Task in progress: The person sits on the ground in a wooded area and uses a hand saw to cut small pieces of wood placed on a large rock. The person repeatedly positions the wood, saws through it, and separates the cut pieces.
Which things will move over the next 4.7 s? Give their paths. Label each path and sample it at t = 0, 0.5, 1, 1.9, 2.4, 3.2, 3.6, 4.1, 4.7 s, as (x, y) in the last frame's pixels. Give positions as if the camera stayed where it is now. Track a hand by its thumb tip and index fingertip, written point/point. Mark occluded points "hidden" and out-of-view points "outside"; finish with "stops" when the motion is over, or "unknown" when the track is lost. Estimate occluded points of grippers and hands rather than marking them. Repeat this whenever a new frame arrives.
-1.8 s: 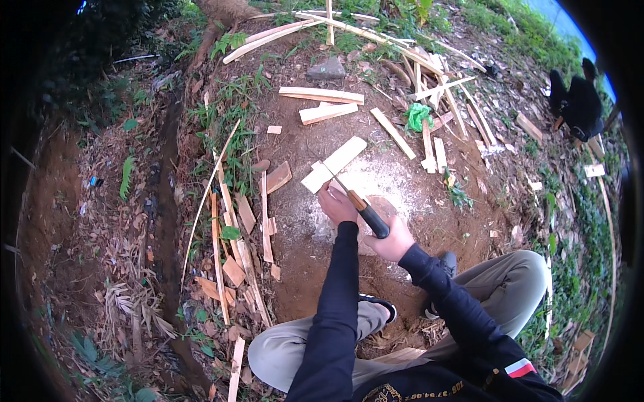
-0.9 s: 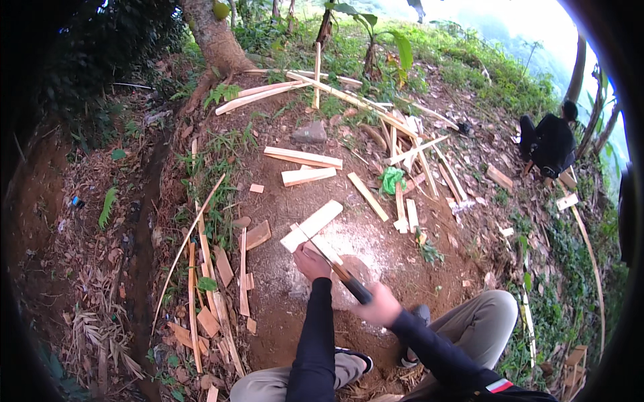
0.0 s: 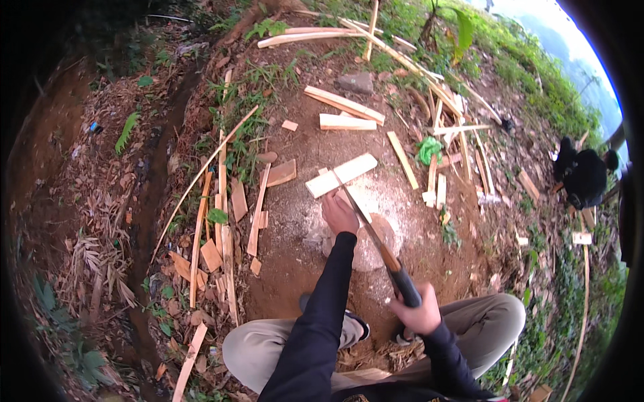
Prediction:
hand saw with black and wooden handle: (381, 247) (373, 218) (365, 212) (386, 255) (378, 242) (373, 242) (383, 246) (370, 219) (385, 260)
right hand: (388, 296)/(402, 300) (387, 274)/(398, 271) (390, 267)/(399, 260) (391, 303)/(402, 308) (382, 292)/(393, 296) (383, 293)/(397, 299) (390, 295)/(401, 298) (374, 268)/(389, 275) (392, 310)/(403, 313)

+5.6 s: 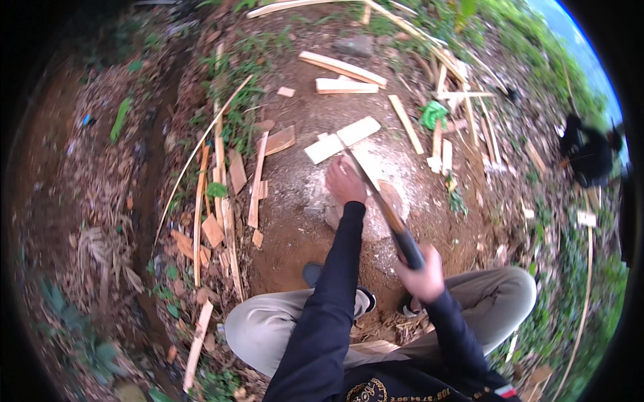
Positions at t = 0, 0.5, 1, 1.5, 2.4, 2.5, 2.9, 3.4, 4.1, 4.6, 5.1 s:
hand saw with black and wooden handle: (383, 206) (368, 191) (378, 210) (383, 204) (377, 210) (394, 234) (390, 226) (390, 220) (393, 231) (398, 242) (385, 214)
right hand: (396, 265)/(406, 269) (374, 247)/(391, 254) (393, 259)/(407, 263) (393, 261)/(404, 265) (386, 264)/(397, 265) (396, 289)/(407, 290) (390, 279)/(403, 283) (394, 279)/(409, 283) (397, 286)/(410, 288) (402, 300)/(414, 305) (395, 276)/(407, 281)

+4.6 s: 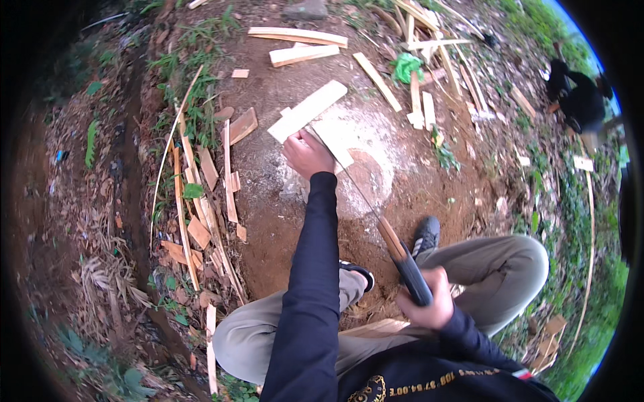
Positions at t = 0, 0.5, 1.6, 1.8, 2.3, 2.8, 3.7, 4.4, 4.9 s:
hand saw with black and wooden handle: (382, 222) (363, 191) (382, 231) (352, 178) (342, 171) (362, 208) (382, 233) (348, 180) (374, 215)
right hand: (396, 288)/(409, 292) (384, 261)/(399, 265) (392, 290)/(406, 291) (369, 246)/(387, 248) (361, 242)/(378, 244) (372, 269)/(388, 268) (387, 289)/(400, 287) (371, 241)/(386, 247) (387, 272)/(402, 275)

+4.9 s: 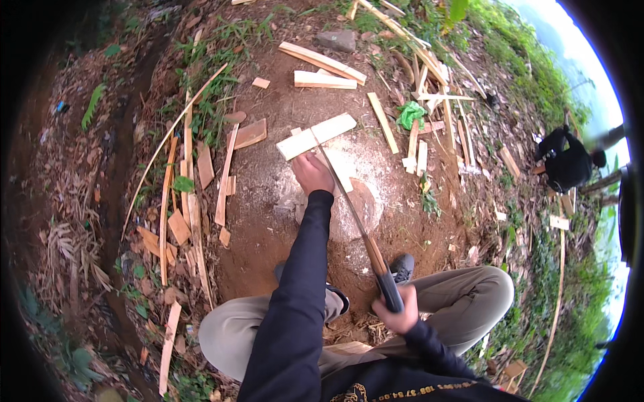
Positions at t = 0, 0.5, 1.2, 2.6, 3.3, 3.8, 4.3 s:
hand saw with black and wooden handle: (367, 241) (373, 243) (365, 241) (371, 234) (367, 237) (369, 226) (357, 218)
right hand: (372, 293)/(384, 298) (377, 300)/(386, 301) (371, 298)/(384, 301) (378, 293)/(390, 296) (375, 291)/(388, 295) (368, 283)/(381, 286) (361, 280)/(374, 282)

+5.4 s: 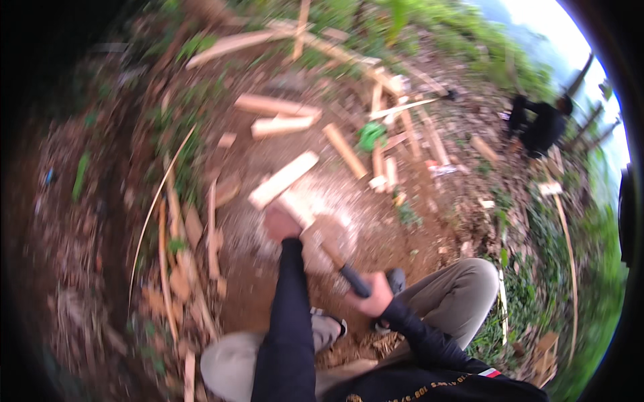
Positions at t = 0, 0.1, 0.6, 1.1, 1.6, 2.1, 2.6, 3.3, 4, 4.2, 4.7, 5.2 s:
hand saw with black and wooden handle: (328, 249) (329, 259) (325, 250) (312, 236) (332, 265) (327, 246) (307, 212) (321, 230) (348, 248) (313, 220) (328, 256) (333, 250)
left hand: (279, 206)/(277, 210) (279, 205)/(279, 212) (277, 207)/(281, 216) (276, 207)/(280, 217) (277, 207)/(280, 219) (282, 206)/(285, 215) (282, 205)/(286, 215) (286, 206)/(289, 214) (288, 206)/(291, 214) (285, 206)/(289, 213) (280, 206)/(282, 214) (287, 207)/(289, 216)
right hand: (348, 298)/(359, 296) (350, 306)/(361, 305) (343, 294)/(355, 294) (335, 287)/(347, 288) (351, 312)/(362, 312) (347, 296)/(360, 297) (332, 261)/(343, 258) (348, 273)/(356, 271) (369, 290)/(378, 289) (346, 267)/(355, 267) (354, 299)/(367, 298) (348, 293)/(361, 293)

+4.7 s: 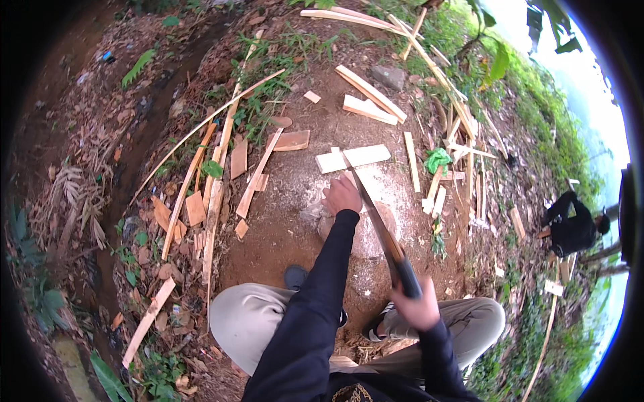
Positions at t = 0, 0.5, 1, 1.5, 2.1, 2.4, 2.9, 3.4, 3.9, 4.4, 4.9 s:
hand saw with black and wooden handle: (387, 241) (391, 238) (386, 210) (382, 234) (391, 223) (400, 256) (396, 220) (388, 196) (390, 217) (406, 236) (392, 260)
small pale wood block: (353, 182) (363, 189) (364, 187) (358, 192) (365, 196) (360, 195) (367, 194) (362, 185) (362, 194) (371, 198) (374, 208)
left hand: (346, 175)/(341, 184) (353, 179)/(347, 189) (354, 178)/(349, 189) (346, 174)/(340, 185) (349, 177)/(342, 188) (347, 177)/(341, 188) (352, 178)/(347, 189) (350, 177)/(346, 189) (349, 178)/(345, 187) (374, 198)/(363, 196) (366, 201)/(366, 203)
right hand: (392, 292)/(404, 295) (387, 284)/(397, 290) (385, 264)/(393, 272) (382, 288)/(392, 290) (386, 277)/(394, 277) (399, 309)/(406, 308) (396, 270)/(405, 273) (392, 247)/(399, 251) (395, 275)/(404, 279) (405, 299)/(413, 304) (385, 317)/(394, 323)

